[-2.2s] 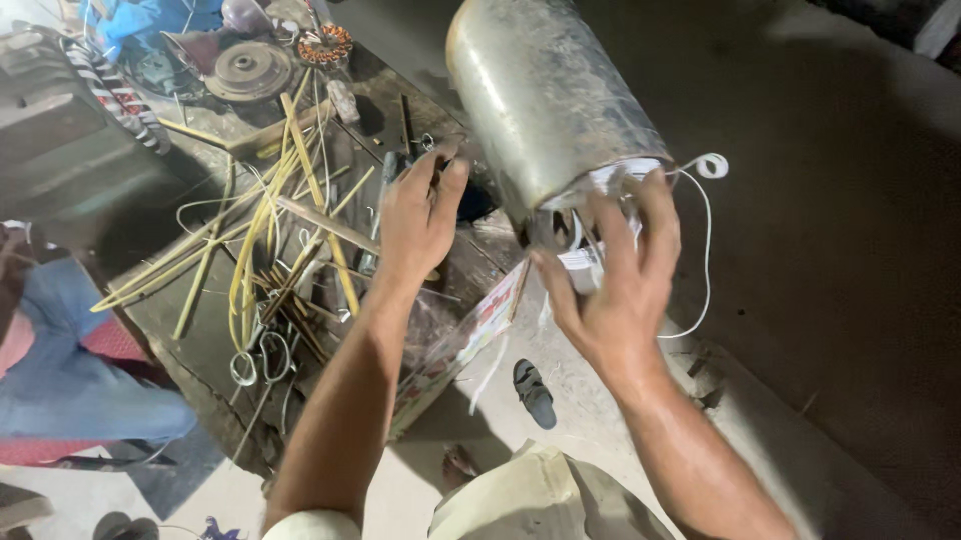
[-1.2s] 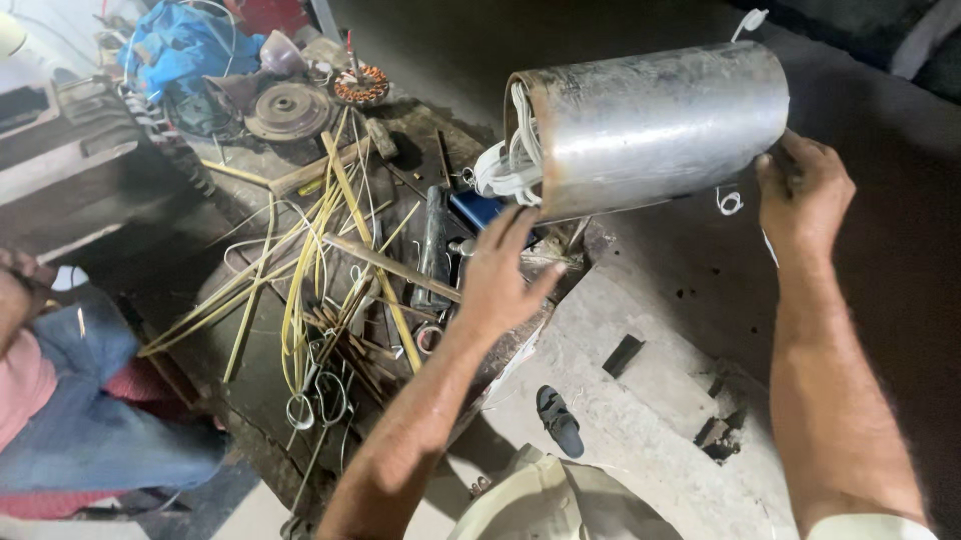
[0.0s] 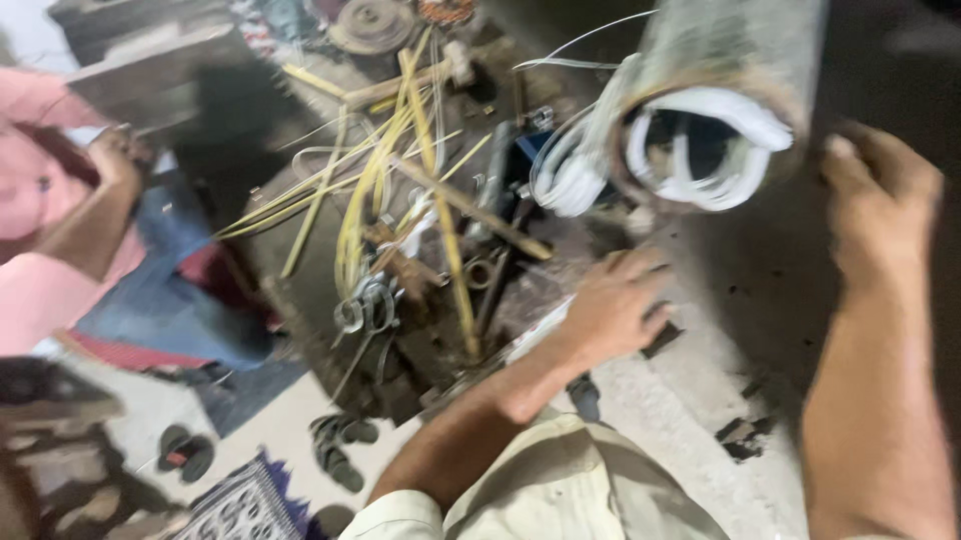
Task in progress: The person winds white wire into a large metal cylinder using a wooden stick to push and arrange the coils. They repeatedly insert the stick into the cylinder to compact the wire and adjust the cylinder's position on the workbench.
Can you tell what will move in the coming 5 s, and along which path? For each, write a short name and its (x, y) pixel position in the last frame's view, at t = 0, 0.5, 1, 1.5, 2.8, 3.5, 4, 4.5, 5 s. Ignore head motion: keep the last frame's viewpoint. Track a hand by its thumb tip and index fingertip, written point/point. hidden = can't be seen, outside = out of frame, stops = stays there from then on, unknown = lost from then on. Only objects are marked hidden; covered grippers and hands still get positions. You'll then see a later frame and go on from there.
flat wooden stick: (470, 207) (470, 207) (462, 206) (506, 193) outside outside outside outside (923, 231)
white wire coils: (703, 147) (703, 142) (703, 142) (703, 142) (703, 142) (703, 142) (713, 136) (681, 142) (682, 147)
left hand: (666, 309)/(666, 266) (495, 267)/(477, 239) (496, 217)/(479, 203) (523, 264)/(515, 257) (602, 150)/(610, 60) (693, 240)/(693, 194) (736, 189)/(715, 171) (702, 199)/(684, 186) (651, 213)/(638, 177)
right hand: (834, 156)/(836, 140) (616, 352)/(618, 341) (578, 339)/(580, 325) (610, 305)/(627, 267) outside outside outside outside (909, 195)/(876, 161)

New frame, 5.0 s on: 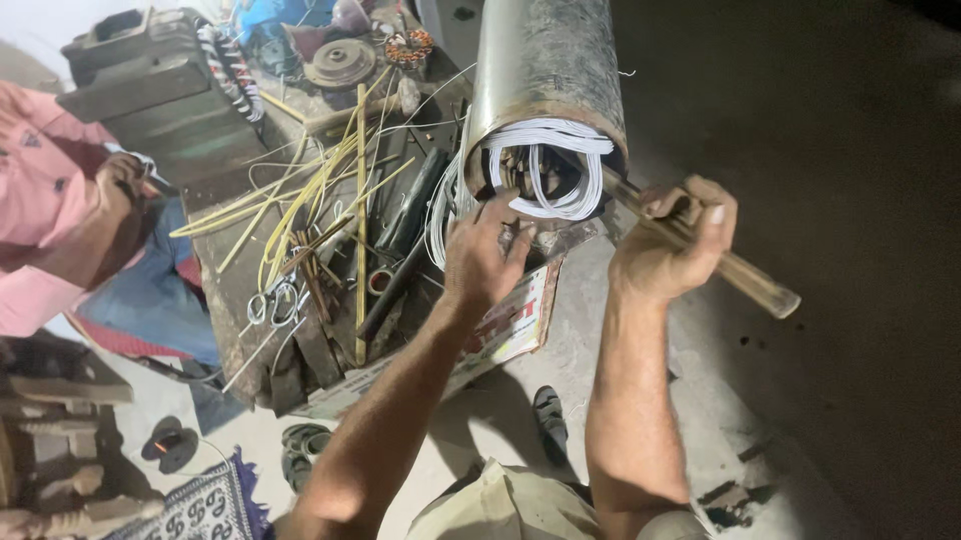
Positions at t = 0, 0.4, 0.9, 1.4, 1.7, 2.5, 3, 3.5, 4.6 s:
flat wooden stick: (683, 239) (704, 230) (695, 272) (655, 251) (678, 223) (676, 291) (654, 218) (684, 283) (652, 225)
left hand: (525, 228)/(511, 193) (537, 222)/(526, 188) (533, 219)/(524, 196) (543, 250)/(522, 181) (549, 247)/(524, 168) (543, 261)/(534, 188) (538, 262)/(514, 179) (544, 261)/(534, 183) (547, 263)/(521, 177)
right hand: (717, 212)/(698, 180) (739, 190)/(696, 179) (725, 253)/(685, 234) (675, 235)/(654, 215) (719, 191)/(684, 190) (695, 284)/(676, 266) (679, 195)/(654, 193) (719, 271)/(682, 262) (688, 194)/(663, 191)

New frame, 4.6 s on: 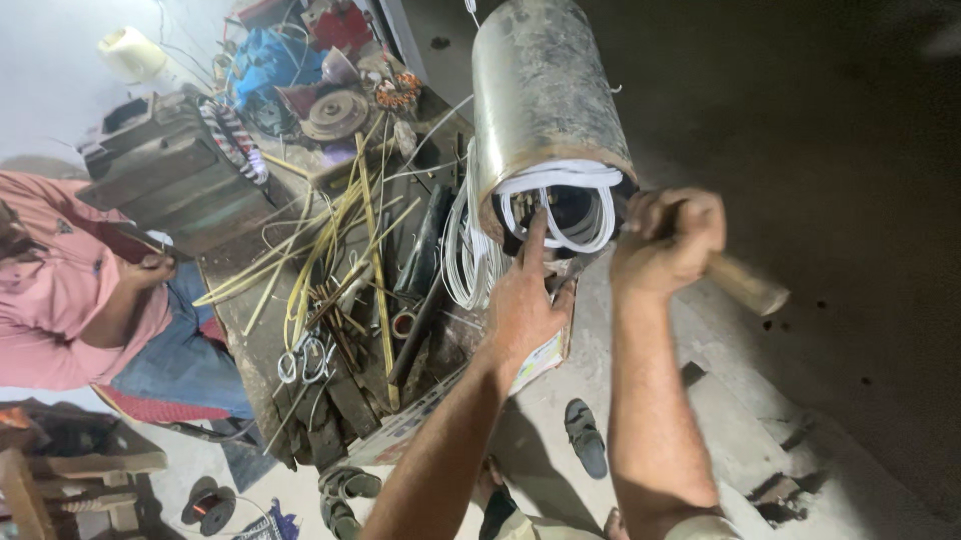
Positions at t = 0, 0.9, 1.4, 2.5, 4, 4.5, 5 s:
flat wooden stick: (668, 243) (781, 414) (623, 232) (611, 311) (367, 280) stops
left hand: (567, 288)/(530, 209) (560, 268)/(553, 228) (574, 278)/(549, 220) (565, 273)/(555, 219) (497, 490)/(487, 473) (517, 367)/(501, 341) (607, 261)/(587, 229)
right hand: (701, 210)/(674, 208) (836, 409)/(775, 375) (630, 197)/(641, 181) (671, 333)/(648, 319) (407, 360)/(384, 337) (556, 375)/(550, 354) (636, 256)/(604, 226)

